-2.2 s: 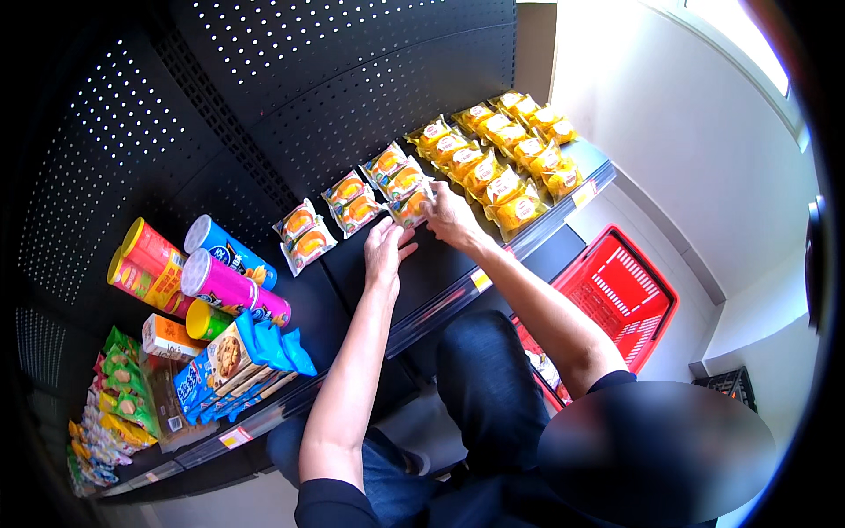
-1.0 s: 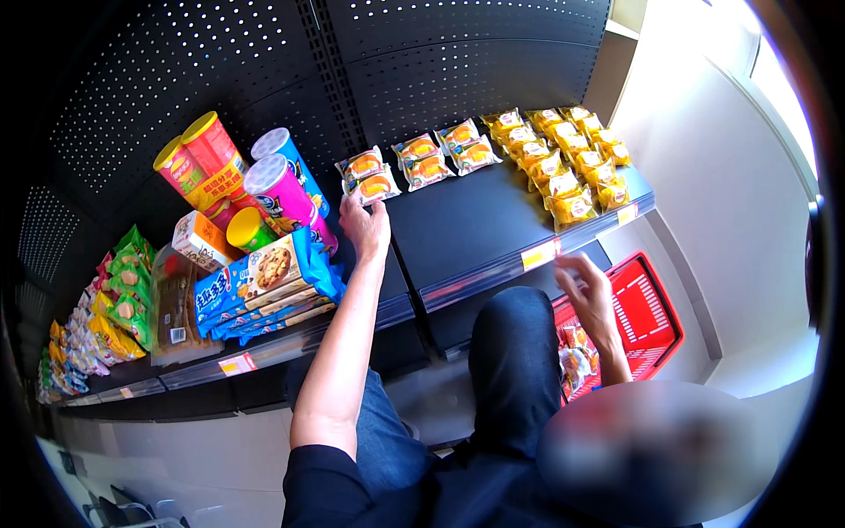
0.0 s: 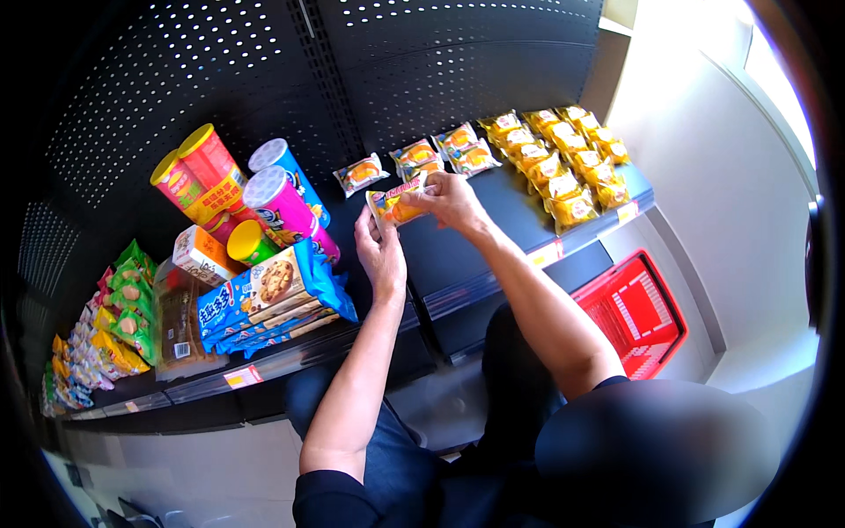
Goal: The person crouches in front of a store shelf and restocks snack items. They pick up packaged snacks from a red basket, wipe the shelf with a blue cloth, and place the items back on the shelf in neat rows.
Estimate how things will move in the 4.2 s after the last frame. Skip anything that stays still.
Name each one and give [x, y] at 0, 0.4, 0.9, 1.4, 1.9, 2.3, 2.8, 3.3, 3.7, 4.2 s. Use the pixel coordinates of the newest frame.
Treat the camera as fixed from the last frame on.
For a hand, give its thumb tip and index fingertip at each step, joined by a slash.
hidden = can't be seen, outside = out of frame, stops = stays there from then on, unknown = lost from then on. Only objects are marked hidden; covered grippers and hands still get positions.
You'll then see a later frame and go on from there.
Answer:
white-wrapped orange cake packet: [400, 203] [579, 264] [588, 343] hidden hidden hidden hidden hidden hidden hidden
white-wrapped orange cake packet: [425, 168] [425, 168] [425, 168] [421, 178] [414, 204] [523, 231] hidden hidden hidden hidden
white-wrapped orange cake packet: [360, 173] [360, 173] [360, 173] [360, 173] [360, 173] [360, 173] [360, 173] [360, 173] [355, 175] [395, 200]
left hand: [383, 215]/[369, 203] [460, 236]/[458, 215] [408, 216]/[400, 204] [403, 196]/[387, 183] [400, 217]/[395, 208] [486, 238]/[488, 225] [405, 213]/[398, 201] [355, 186]/[336, 178] [357, 186]/[347, 182] [383, 212]/[384, 204]
right hand: [401, 201]/[420, 194] [583, 262]/[587, 263] [592, 290]/[592, 282] [424, 177]/[437, 165] [420, 199]/[439, 193] [535, 230]/[547, 217] [602, 325]/[607, 315] [383, 170]/[384, 161] [367, 176]/[366, 175] [394, 189]/[413, 183]

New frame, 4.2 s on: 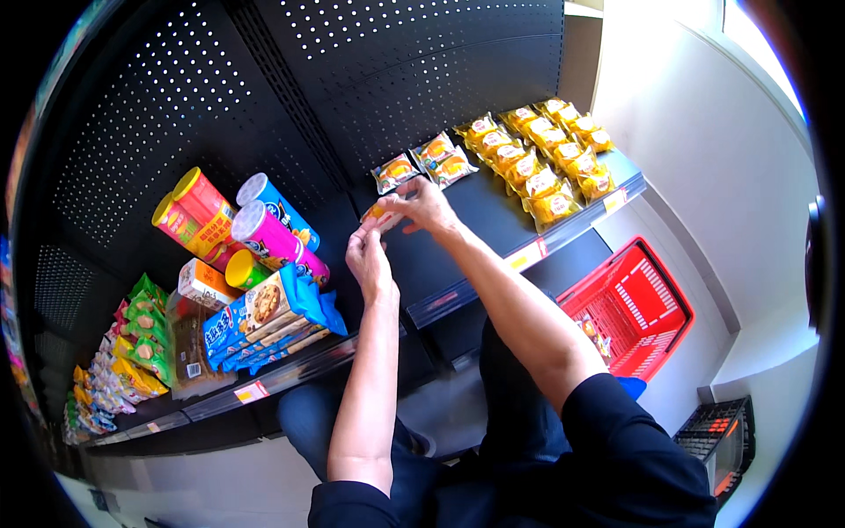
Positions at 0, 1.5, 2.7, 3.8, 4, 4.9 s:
white-wrapped orange cake packet: [450, 166] [439, 169] [479, 240] hidden hidden hidden
white-wrapped orange cake packet: [395, 173] [395, 173] [395, 173] [395, 173] [394, 171] [594, 298]
left hand: [373, 226]/[374, 218] [432, 188]/[418, 177] [451, 226]/[455, 230] [383, 187]/[371, 180] [384, 185]/[378, 181] [493, 268]/[502, 267]
right hand: [380, 204]/[401, 195] [452, 176]/[456, 168] [492, 249]/[488, 239] [420, 180]/[418, 166] [403, 179]/[407, 173] [602, 292]/[607, 278]

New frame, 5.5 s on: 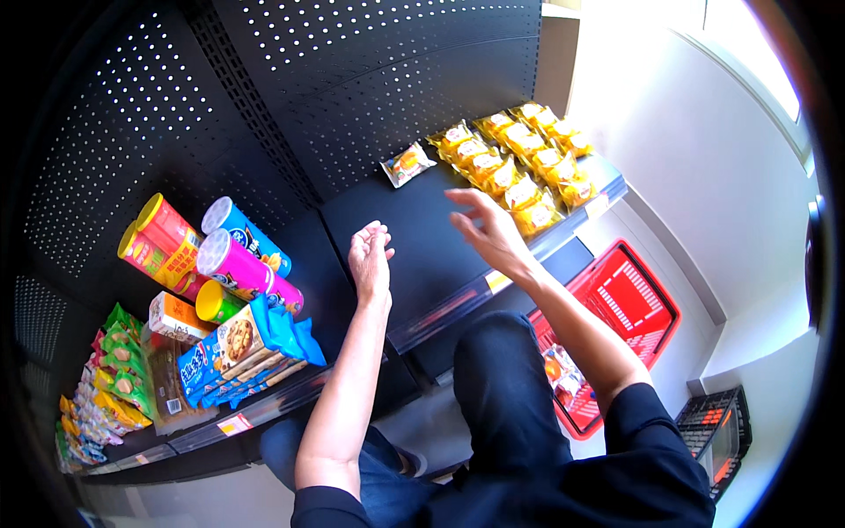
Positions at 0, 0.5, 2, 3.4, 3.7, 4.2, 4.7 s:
white-wrapped orange cake packet: [408, 164] [402, 182] hidden hidden hidden hidden hidden
blue cloth: [632, 398] [632, 398] [632, 398] [568, 264] [603, 228] [622, 201] [545, 268]
left hand: [381, 228]/[379, 223] [374, 207]/[365, 201] [398, 324]/[402, 308] [397, 322]/[405, 317] [395, 321]/[401, 316] [395, 332]/[401, 327] [434, 374]/[442, 369]
right hand: [457, 216]/[454, 195] [403, 175]/[406, 173] [625, 375]/[648, 355] [534, 263]/[551, 253] [582, 221]/[593, 216] [616, 195]/[621, 186] [548, 250]/[562, 241]

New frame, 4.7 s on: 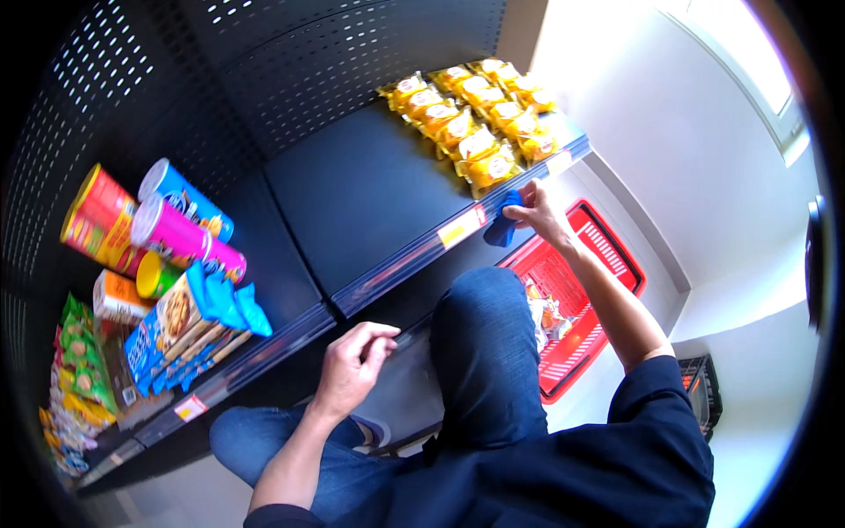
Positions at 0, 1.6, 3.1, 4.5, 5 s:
blue cloth: [503, 219] [297, 352] [266, 178] [348, 121] [389, 174]
left hand: [385, 339]/[394, 334] [397, 400]/[394, 388] [370, 392]/[371, 380] [368, 387]/[368, 372] [374, 381]/[374, 369]
right hand: [505, 205]/[520, 196] [298, 348]/[297, 322] [266, 189]/[252, 186] [353, 133]/[341, 122] [401, 197]/[380, 183]

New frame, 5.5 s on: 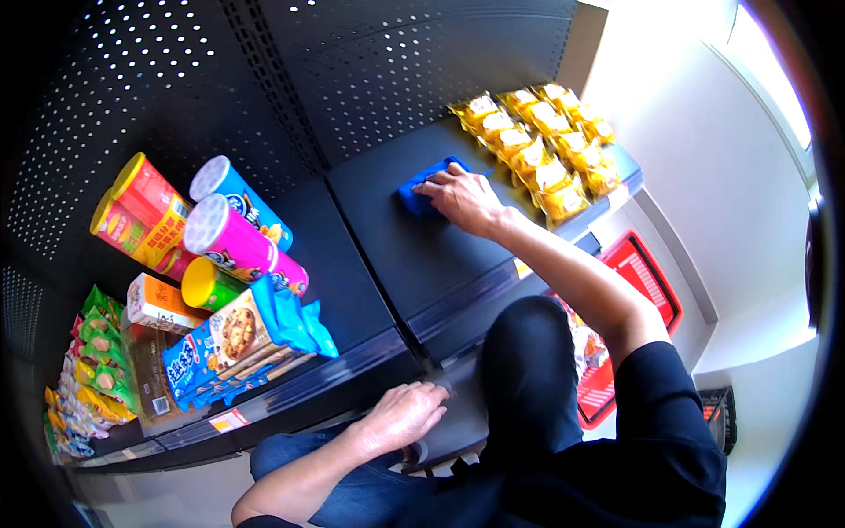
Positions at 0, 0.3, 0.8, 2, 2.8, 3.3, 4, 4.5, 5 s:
blue cloth: [429, 186] [415, 146] [414, 102] outside [337, 105] [260, 45] [192, 9] [272, 138] [326, 176]
left hand: [444, 410]/[442, 399] [434, 406]/[432, 393] [435, 410]/[436, 399] [438, 410]/[440, 399] [435, 403]/[436, 394] [433, 414]/[435, 401] [431, 415]/[432, 399] [427, 422]/[429, 406] [425, 408]/[427, 392]
right hand: [437, 202]/[421, 191] [414, 157]/[406, 149] [415, 97]/[413, 79] outside [346, 111]/[331, 102] [273, 50]/[259, 32] [206, 3]/outside [273, 150]/[260, 149] [327, 187]/[323, 175]

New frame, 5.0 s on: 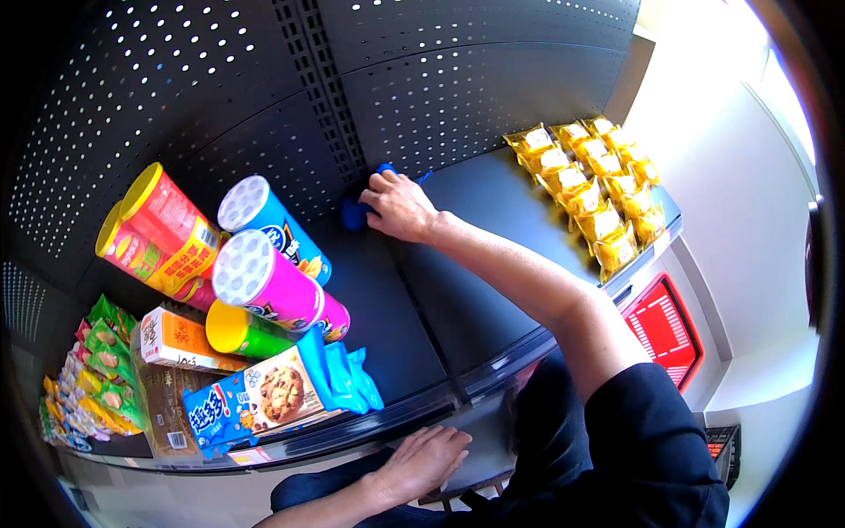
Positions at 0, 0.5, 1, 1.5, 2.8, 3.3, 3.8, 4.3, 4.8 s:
blue cloth: [370, 201] [463, 171] [356, 210] [408, 298] [450, 249] [675, 355] [672, 402] [655, 404] [655, 404]
left hand: [465, 454]/[466, 438] [472, 455]/[473, 443] [472, 459]/[472, 448] [474, 457]/[474, 445] [477, 432]/[475, 423] [476, 433]/[475, 424] [465, 428]/[468, 419] [475, 470]/[470, 464] [505, 464]/[501, 458]
right hand: [370, 214]/[366, 200] [467, 179]/[469, 163] [358, 213]/[354, 199] [418, 321]/[395, 307] [463, 246]/[448, 228] [725, 352]/[708, 312] [686, 412]/[692, 393] [594, 426]/[602, 409] [579, 426]/[584, 411]

